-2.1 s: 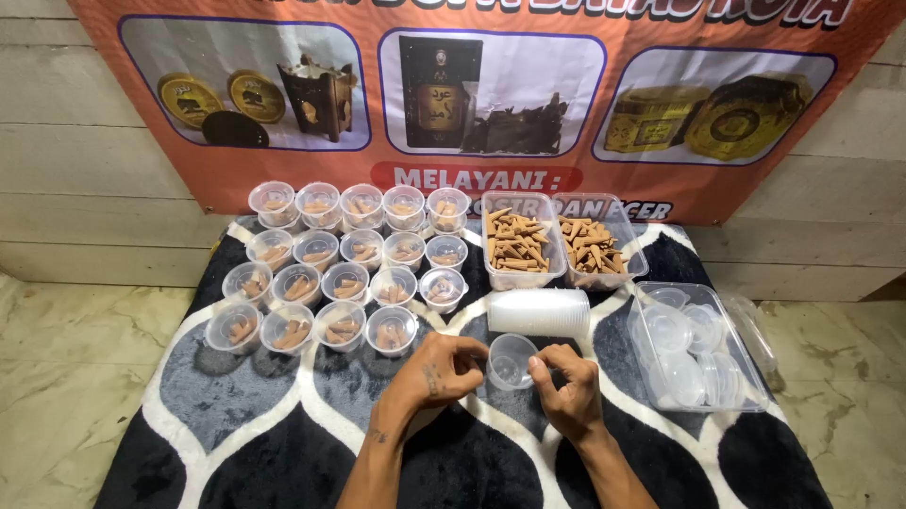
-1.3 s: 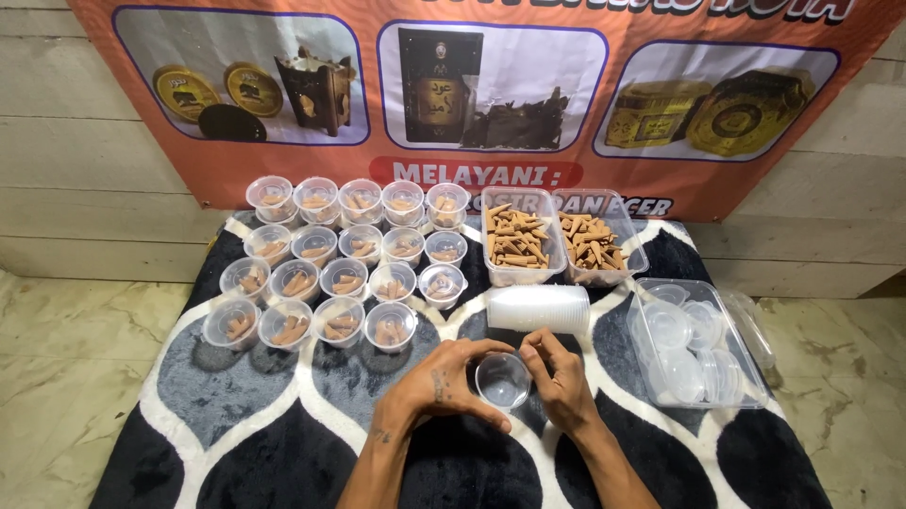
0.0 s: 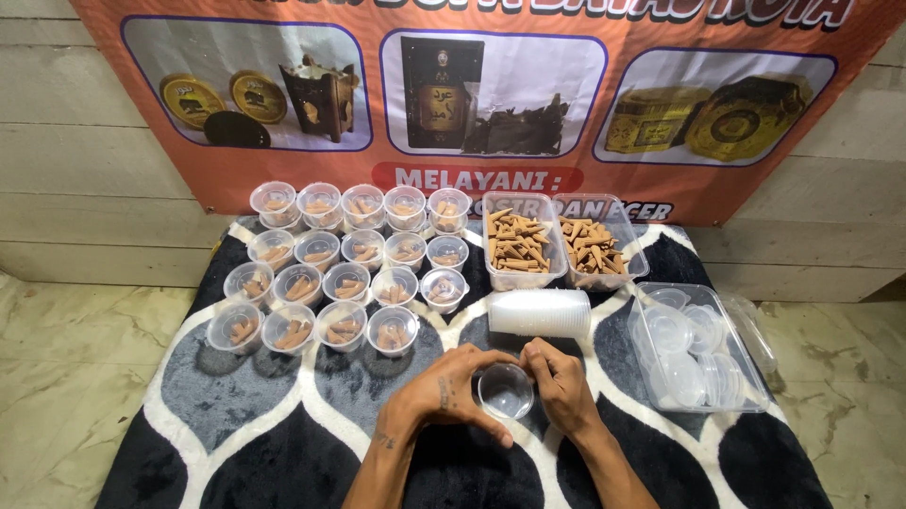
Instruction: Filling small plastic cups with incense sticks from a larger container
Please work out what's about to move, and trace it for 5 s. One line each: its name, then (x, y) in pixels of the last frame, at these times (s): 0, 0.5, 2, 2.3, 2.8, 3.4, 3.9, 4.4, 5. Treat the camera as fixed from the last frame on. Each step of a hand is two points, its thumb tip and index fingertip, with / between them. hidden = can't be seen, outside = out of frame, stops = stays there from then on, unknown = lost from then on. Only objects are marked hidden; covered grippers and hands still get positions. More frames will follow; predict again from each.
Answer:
small clear plastic cup: (504, 392) (502, 381) (499, 373) (498, 366) stops
brown incense cone: hidden hidden hidden (518, 229) (502, 345) (496, 363) (494, 364) hidden hidden
left hand: (506, 445)/(522, 370) (497, 424)/(506, 361) (510, 413)/(506, 349) (509, 404)/(502, 339) (507, 403)/(499, 338) (498, 399)/(509, 329) (500, 402)/(506, 350) stops
right hand: (528, 346)/(529, 381) (531, 344)/(532, 377) (514, 255)/(507, 250) (520, 237)/(513, 222) (511, 353)/(502, 341) (503, 371)/(497, 349) stops

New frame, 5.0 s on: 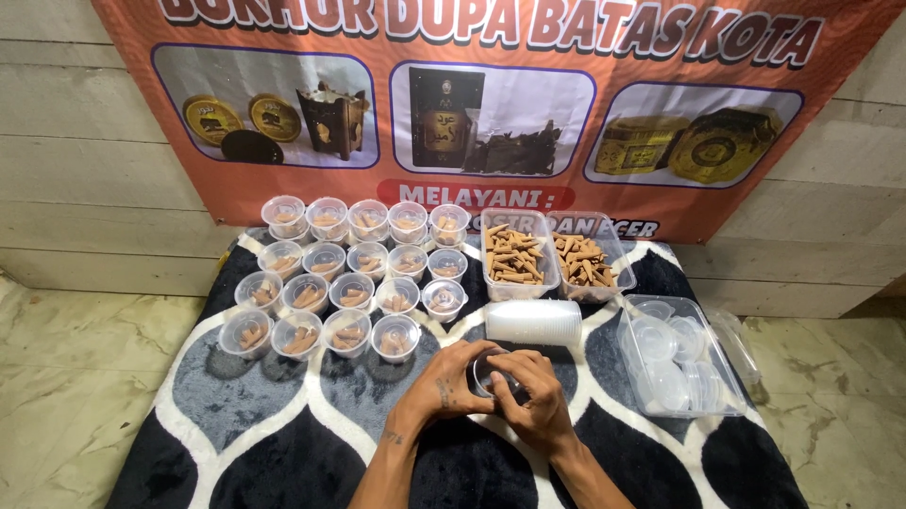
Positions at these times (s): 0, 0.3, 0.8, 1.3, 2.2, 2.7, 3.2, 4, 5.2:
brown incense cone: hidden hidden hidden hidden hidden hidden (491, 280) (487, 374) (487, 374)
right hand: (495, 378)/(490, 360) (495, 378)/(490, 360) (496, 378)/(490, 361) (501, 377)/(496, 355) (531, 259)/(501, 251) (507, 260)/(504, 259) (500, 293)/(487, 284) (503, 373)/(497, 354) (502, 373)/(496, 355)

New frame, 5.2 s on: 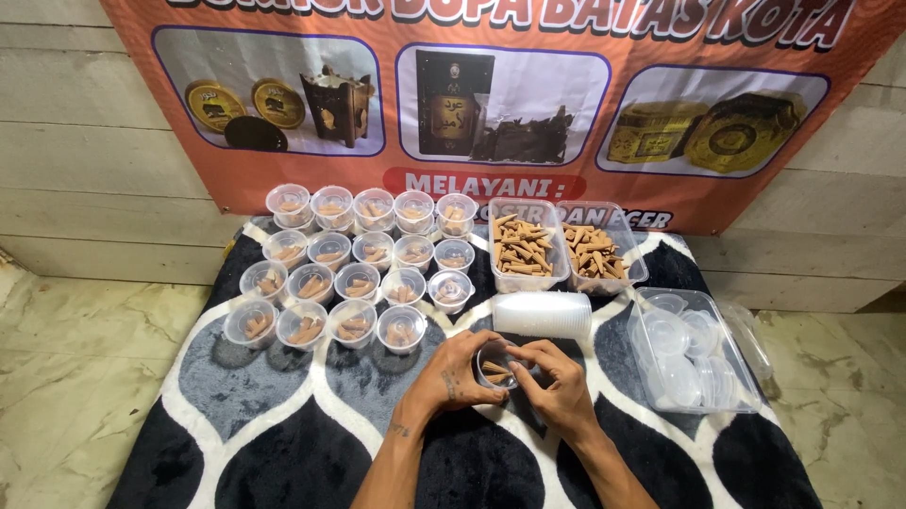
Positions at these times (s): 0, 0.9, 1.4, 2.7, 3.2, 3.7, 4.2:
brown incense cone: hidden hidden hidden (515, 239) (501, 339) (488, 353) (489, 359)
right hand: (510, 367)/(504, 348) (539, 289)/(528, 278) (519, 251)/(511, 248) (516, 250)/(511, 245) (514, 354)/(512, 336) (502, 364)/(501, 343) (505, 362)/(502, 341)

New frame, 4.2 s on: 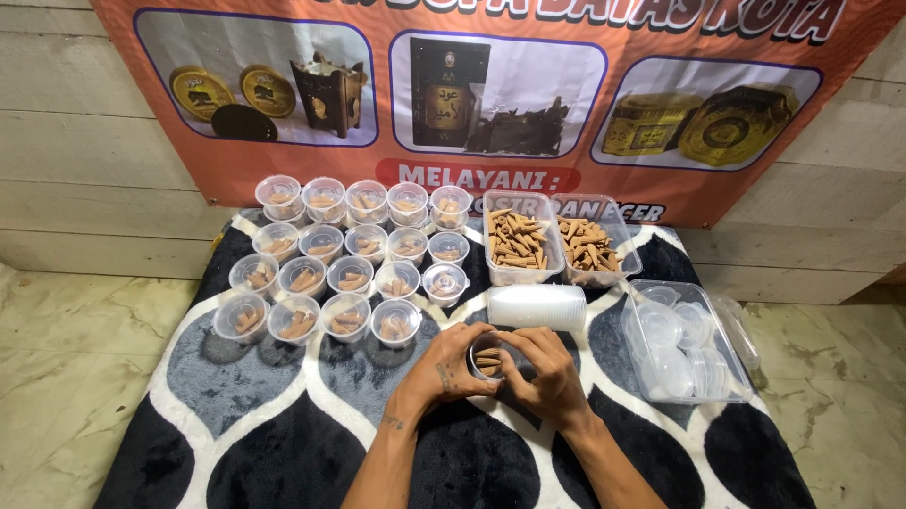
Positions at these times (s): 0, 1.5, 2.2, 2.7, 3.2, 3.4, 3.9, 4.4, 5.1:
brown incense cone: hidden hidden (497, 227) (503, 249) (500, 337) (501, 337) (497, 353) (499, 353) hidden
right hand: (503, 355)/(500, 333) (496, 232)/(491, 222) (487, 240)/(489, 230) (508, 261)/(502, 249) (515, 349)/(507, 333) (515, 353)/(507, 334) (515, 348)/(506, 336) (517, 347)/(509, 335) (524, 345)/(516, 330)

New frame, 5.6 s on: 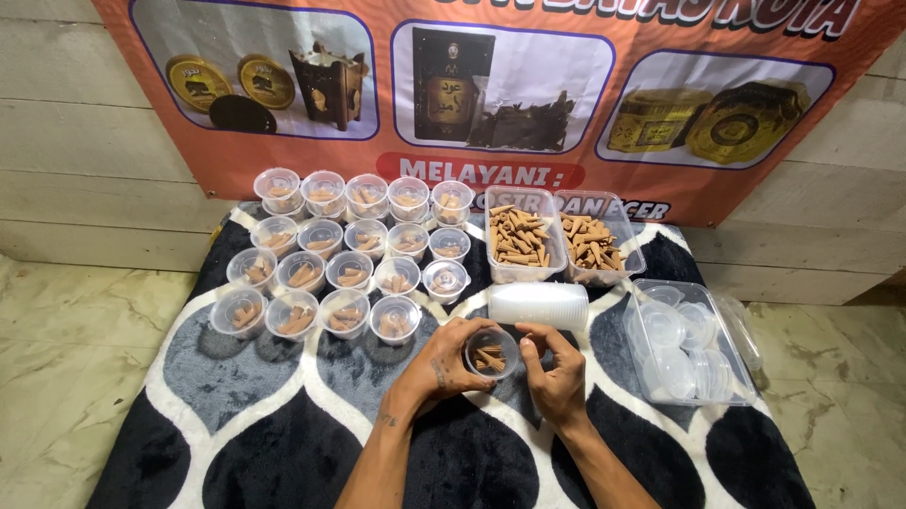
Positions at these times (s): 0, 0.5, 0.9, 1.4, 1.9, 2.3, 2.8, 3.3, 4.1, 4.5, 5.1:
brown incense cone: hidden hidden hidden hidden hidden hidden (515, 250) (496, 333) (504, 349) hidden hidden
right hand: (525, 343)/(517, 328) (528, 343)/(520, 326) (537, 339)/(529, 324) (553, 292)/(543, 280) (495, 250)/(491, 233) (492, 252)/(494, 232) (515, 267)/(508, 239) (505, 352)/(504, 322) (525, 356)/(516, 360) (529, 358)/(502, 342) (543, 330)/(537, 320)

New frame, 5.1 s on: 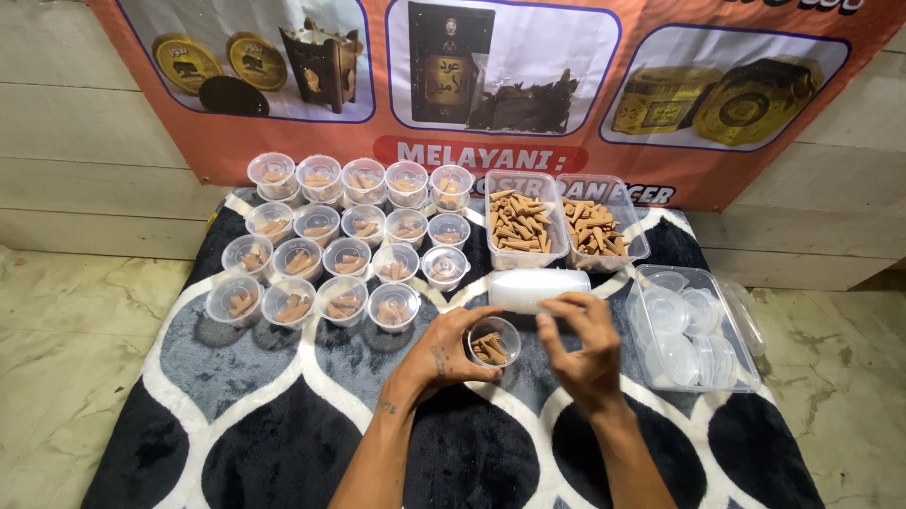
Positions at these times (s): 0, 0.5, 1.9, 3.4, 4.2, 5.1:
small clear plastic cup: (493, 344) (500, 355) (499, 349) (500, 352) (499, 358) (504, 364)
clear round plastic lid: hidden hidden (689, 355) (500, 345) (499, 352) (504, 355)
left hand: (506, 380)/(508, 312) (507, 401)/(515, 328) (485, 375)/(512, 319) (492, 382)/(511, 317) (498, 337)/(506, 334) (508, 333)/(514, 332)
right hand: (545, 317)/(540, 307) (723, 350)/(732, 353) (663, 335)/(663, 329) (514, 379)/(503, 365) (506, 388)/(504, 361) (523, 340)/(517, 335)

